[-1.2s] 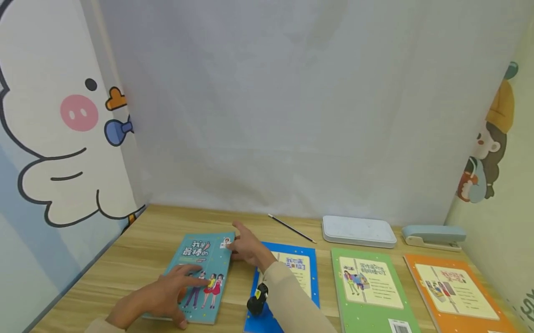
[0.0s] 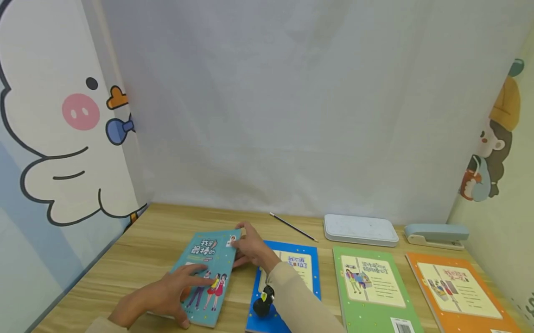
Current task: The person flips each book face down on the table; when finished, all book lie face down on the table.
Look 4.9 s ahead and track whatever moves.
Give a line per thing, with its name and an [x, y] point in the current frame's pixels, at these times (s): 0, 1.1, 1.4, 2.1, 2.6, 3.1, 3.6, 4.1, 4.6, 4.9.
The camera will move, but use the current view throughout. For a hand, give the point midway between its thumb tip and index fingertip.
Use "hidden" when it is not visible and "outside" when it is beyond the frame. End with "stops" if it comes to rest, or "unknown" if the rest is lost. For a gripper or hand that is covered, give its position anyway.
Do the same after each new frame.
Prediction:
teal book: [200, 273] [215, 247] [218, 242] [219, 227] [223, 223] [229, 226] [228, 227] [230, 223] [229, 217] [229, 216]
left hand: [203, 290] [221, 267] [224, 264] [232, 257] [224, 240] [218, 235] [217, 230] [212, 221] [208, 213] [205, 210]
right hand: [232, 231] [246, 206] [249, 202] [256, 196] [258, 195] [255, 197] [256, 194] [268, 183] [263, 191] [263, 194]

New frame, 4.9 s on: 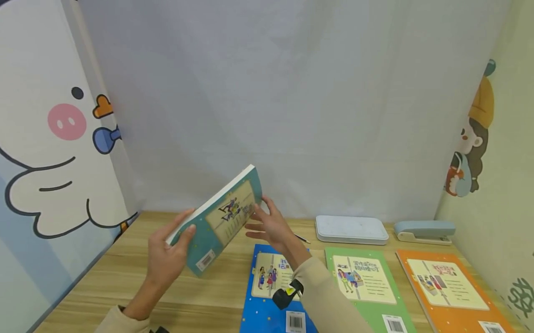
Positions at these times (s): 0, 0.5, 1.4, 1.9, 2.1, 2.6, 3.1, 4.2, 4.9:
teal book: [219, 220] [217, 219] [220, 220] [222, 221] [222, 220] [222, 227] [222, 233] [215, 243] [210, 259]
left hand: [196, 215] [190, 213] [193, 212] [197, 212] [196, 206] [205, 209] [203, 226] [194, 240] [189, 257]
right hand: [254, 197] [251, 202] [254, 206] [255, 209] [256, 209] [256, 211] [256, 213] [254, 209] [247, 225]

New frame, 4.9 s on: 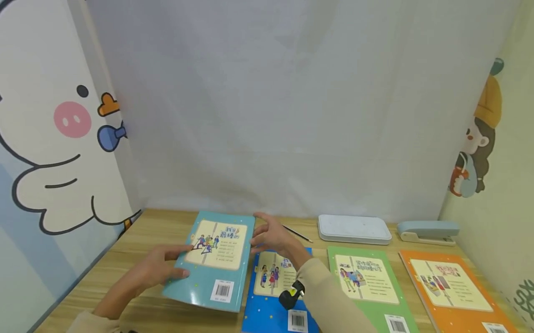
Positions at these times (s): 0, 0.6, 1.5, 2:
teal book: [213, 257] [204, 270] [200, 277] [199, 276]
left hand: [192, 255] [185, 266] [181, 272] [180, 273]
right hand: [250, 223] [242, 235] [238, 242] [238, 239]

